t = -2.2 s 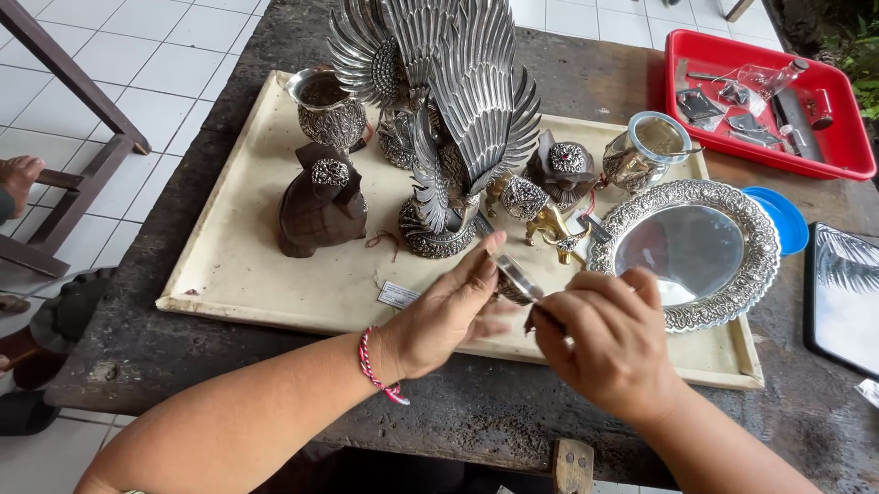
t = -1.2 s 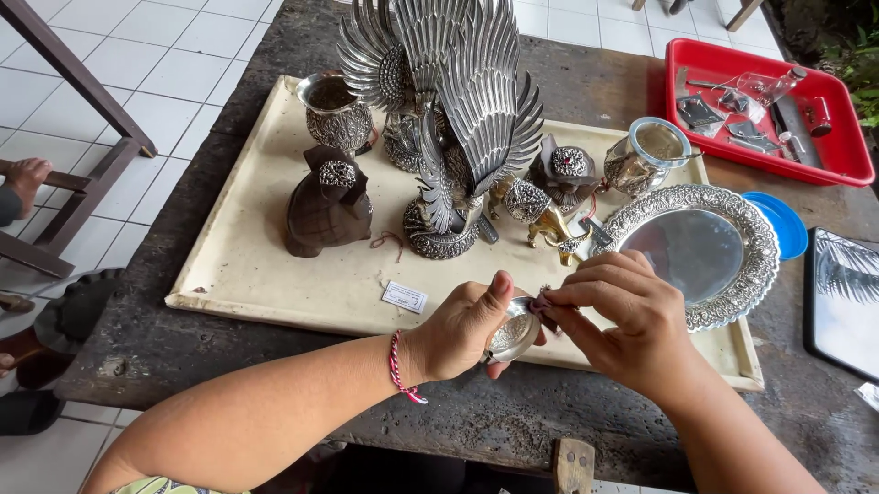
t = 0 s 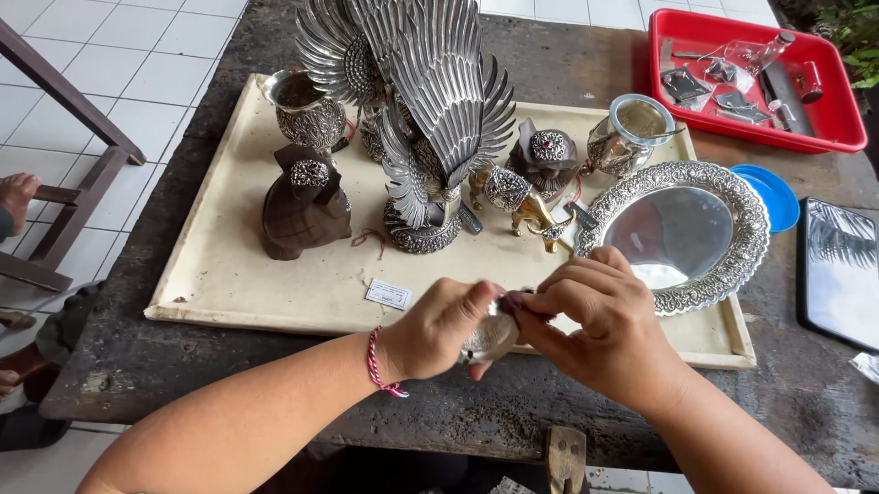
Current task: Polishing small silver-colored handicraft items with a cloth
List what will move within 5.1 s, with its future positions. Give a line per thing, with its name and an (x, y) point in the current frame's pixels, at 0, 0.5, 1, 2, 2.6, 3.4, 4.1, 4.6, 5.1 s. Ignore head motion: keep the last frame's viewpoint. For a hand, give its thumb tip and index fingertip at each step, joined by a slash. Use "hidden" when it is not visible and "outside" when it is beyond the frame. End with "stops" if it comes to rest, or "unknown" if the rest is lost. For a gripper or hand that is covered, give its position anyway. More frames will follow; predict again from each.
small round silver lid: (490, 332) (483, 314) (468, 289) (487, 328) (487, 299) (501, 332) (483, 317) (494, 307) (493, 297)
small maroon polishing cloth: (519, 302) (516, 298) (492, 329) (556, 271) (531, 296) (534, 321) (538, 322) (533, 297) (529, 295)
left hand: (486, 293)/(500, 353) (487, 269)/(515, 310) (449, 242)/(499, 270) (487, 251)/(510, 330) (523, 330)/(521, 278) (511, 361)/(499, 345) (501, 349)/(501, 338) (507, 364)/(530, 288) (475, 303)/(475, 315)
right hand: (506, 317)/(527, 308) (515, 297)/(526, 300) (493, 327)/(512, 330) (544, 266)/(547, 262) (529, 289)/(536, 275) (521, 322)/(541, 318) (533, 312)/(540, 308) (530, 289)/(524, 295) (524, 286)/(520, 292)

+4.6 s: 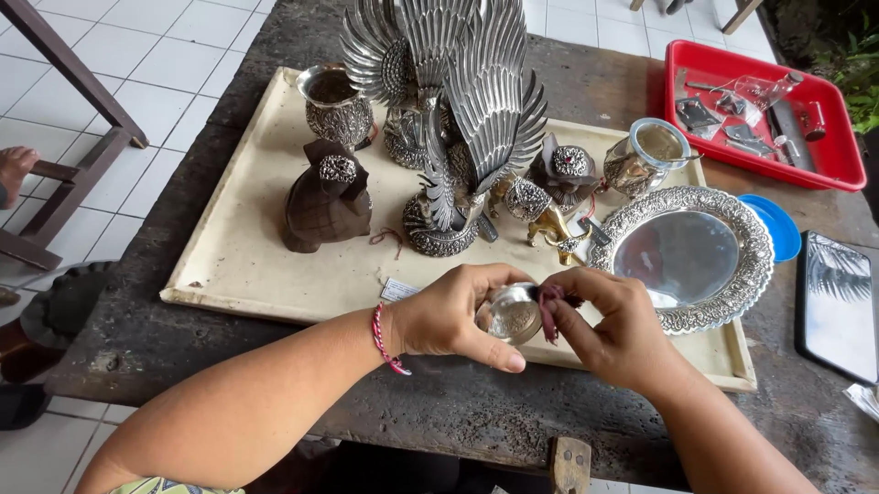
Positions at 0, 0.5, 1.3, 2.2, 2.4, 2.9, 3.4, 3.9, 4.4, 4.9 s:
small round silver lid: (511, 314) (509, 305) (504, 318) (510, 323) (498, 303) (499, 302) (501, 288) (516, 315) (516, 321) (517, 326)
small maroon polishing cloth: (549, 307) (547, 305) (541, 318) (531, 310) (532, 304) (553, 296) (539, 300) (537, 300) (551, 312) (529, 306)
left hand: (522, 371)/(546, 299) (491, 309)/(490, 321) (482, 306)/(490, 321) (490, 311)/(493, 324) (471, 294)/(487, 311) (485, 305)/(495, 316) (499, 283)/(522, 273) (514, 305)/(497, 325) (508, 311)/(493, 326) (512, 315)/(489, 333)
right hand: (546, 300)/(540, 305) (542, 296)/(538, 302) (535, 318)/(539, 320) (525, 296)/(522, 296) (532, 301)/(531, 300) (544, 292)/(537, 292) (537, 299)/(527, 304) (532, 290)/(524, 278) (545, 310)/(549, 309) (525, 303)/(531, 304)

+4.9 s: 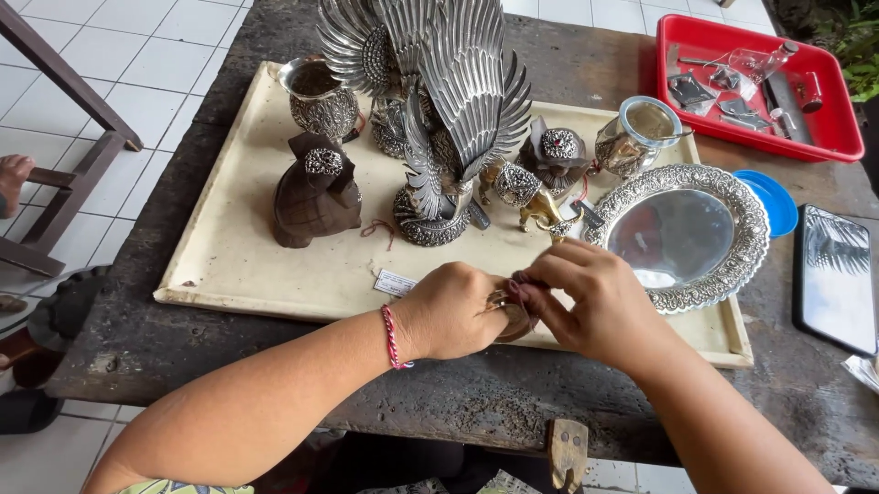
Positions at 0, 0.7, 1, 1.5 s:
small maroon polishing cloth: (522, 291) (526, 297) (539, 303) (558, 311)
left hand: (507, 301)/(484, 320) (499, 307)/(498, 299) (493, 310)/(498, 305) (495, 316)/(508, 294)
right hand: (518, 288)/(525, 289) (513, 311)/(505, 271) (527, 325)/(515, 289) (534, 334)/(531, 318)

